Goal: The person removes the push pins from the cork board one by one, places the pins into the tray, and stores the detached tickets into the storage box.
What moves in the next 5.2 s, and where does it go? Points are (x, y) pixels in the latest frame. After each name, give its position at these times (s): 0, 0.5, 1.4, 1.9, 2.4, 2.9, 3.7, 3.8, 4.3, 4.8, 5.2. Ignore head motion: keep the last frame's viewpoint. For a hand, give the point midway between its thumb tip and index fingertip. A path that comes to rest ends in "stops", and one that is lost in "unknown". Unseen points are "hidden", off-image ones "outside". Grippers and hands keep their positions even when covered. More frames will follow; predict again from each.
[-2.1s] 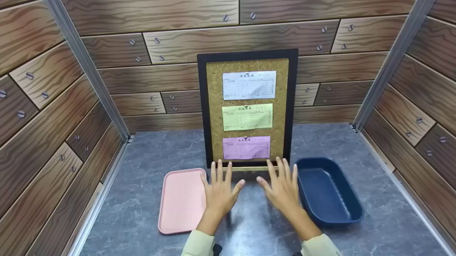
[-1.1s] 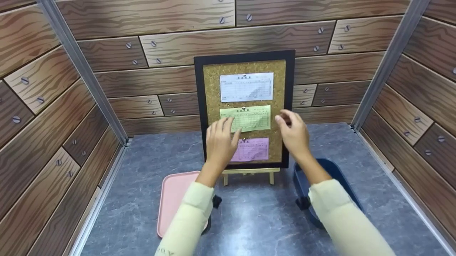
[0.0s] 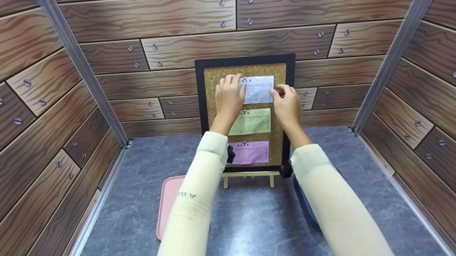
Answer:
white paper ticket: (248, 90) (248, 90) (249, 90) (249, 90) (249, 90) (249, 89) (249, 89) (249, 89) (250, 90) (264, 95) (286, 109)
small metal push pin: (245, 78) (244, 78) (244, 78) (245, 77) (245, 78) (245, 77) (245, 81) (245, 81) (239, 95) (226, 116) (212, 136)
left hand: (249, 85) (251, 83) (251, 83) (252, 83) (252, 83) (252, 83) (252, 86) (252, 87) (246, 99) (233, 119) (219, 138)
right hand: (279, 93) (278, 94) (275, 94) (276, 94) (276, 94) (276, 94) (276, 93) (275, 94) (279, 94) (293, 99) (315, 115)

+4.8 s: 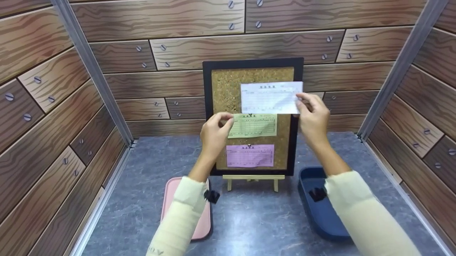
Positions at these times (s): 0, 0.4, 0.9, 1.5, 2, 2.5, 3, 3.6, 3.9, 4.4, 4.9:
white paper ticket: (271, 98) (291, 113) (320, 141) (331, 170) (338, 186) (334, 194) (329, 199) (326, 208) stops
small metal push pin: (232, 118) (217, 138) (203, 160) (197, 185) (193, 196) (192, 203) (194, 206) (194, 207) (194, 208) (195, 208) hidden
left hand: (239, 122) (225, 140) (211, 163) (205, 186) (202, 197) (200, 203) (203, 207) (202, 206) (204, 199) (212, 179) (223, 157)
right hand: (301, 103) (323, 119) (348, 152) (358, 183) (363, 196) (358, 201) (349, 203) (356, 204) (357, 200) (343, 184) (326, 166)

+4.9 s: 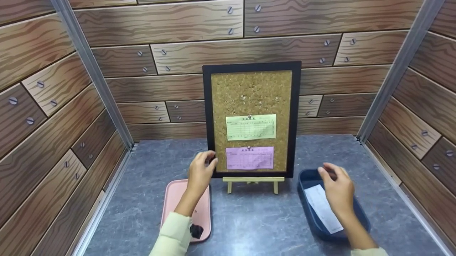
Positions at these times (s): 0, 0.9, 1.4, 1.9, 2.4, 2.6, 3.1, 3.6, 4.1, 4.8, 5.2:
left hand: (223, 160) (242, 136) (250, 126) (255, 121) stops
right hand: (325, 168) (298, 143) (289, 133) (281, 127) (279, 125) (279, 125) (278, 129) stops

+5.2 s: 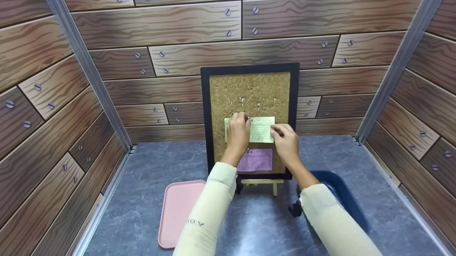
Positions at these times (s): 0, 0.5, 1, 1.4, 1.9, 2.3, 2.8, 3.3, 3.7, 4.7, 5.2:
green paper ticket: (252, 129) (251, 130) (251, 130) (251, 130) (250, 131) (250, 131) (250, 131) (253, 135) (266, 138) (319, 166) (330, 186)
small metal push pin: (248, 118) (248, 118) (248, 118) (249, 118) (248, 119) (248, 120) (249, 123) (235, 133) (222, 146) (199, 179) (198, 193)
left hand: (255, 123) (255, 123) (255, 122) (255, 122) (255, 123) (255, 123) (255, 126) (242, 136) (230, 148) (208, 180) (206, 193)
right hand: (276, 132) (276, 132) (276, 132) (275, 132) (276, 132) (276, 132) (276, 133) (280, 136) (295, 142) (347, 178) (355, 196)

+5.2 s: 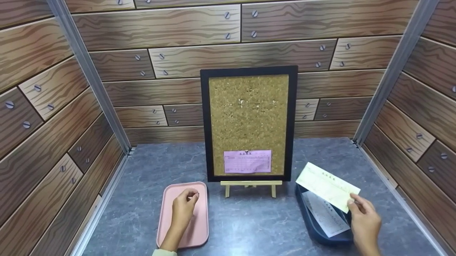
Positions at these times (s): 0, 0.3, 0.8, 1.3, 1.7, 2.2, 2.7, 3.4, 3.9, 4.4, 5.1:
green paper ticket: (328, 187) (330, 194) (330, 202) (325, 205) (321, 209) stops
small metal push pin: (197, 194) (194, 200) (189, 208) (187, 210) (188, 209) (187, 211) stops
left hand: (205, 195) (202, 200) (198, 208) (196, 211) (197, 209) (208, 193) (223, 179) (237, 164) (246, 157) (250, 155) (253, 155)
right hand: (353, 198) (355, 203) (351, 205) (349, 208) (350, 208) (334, 195) (312, 182) (290, 168) (280, 161) (276, 157) (274, 159)

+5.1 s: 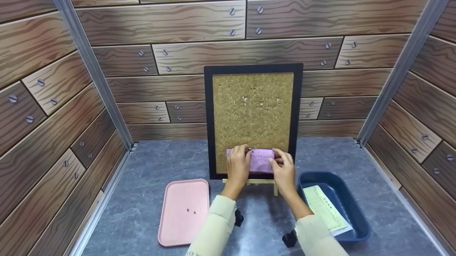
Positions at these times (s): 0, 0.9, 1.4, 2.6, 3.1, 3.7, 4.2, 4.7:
purple paper ticket: (252, 161) (252, 160) (252, 160) (252, 160) (252, 160) (252, 161) (259, 163) (273, 164)
small metal push pin: (249, 150) (249, 150) (250, 150) (250, 151) (250, 151) (248, 153) (234, 161) (214, 174)
left hand: (256, 153) (256, 153) (256, 153) (257, 154) (257, 154) (254, 156) (241, 162) (222, 175)
right hand: (277, 157) (276, 161) (276, 161) (276, 161) (276, 161) (277, 162) (285, 163) (299, 167)

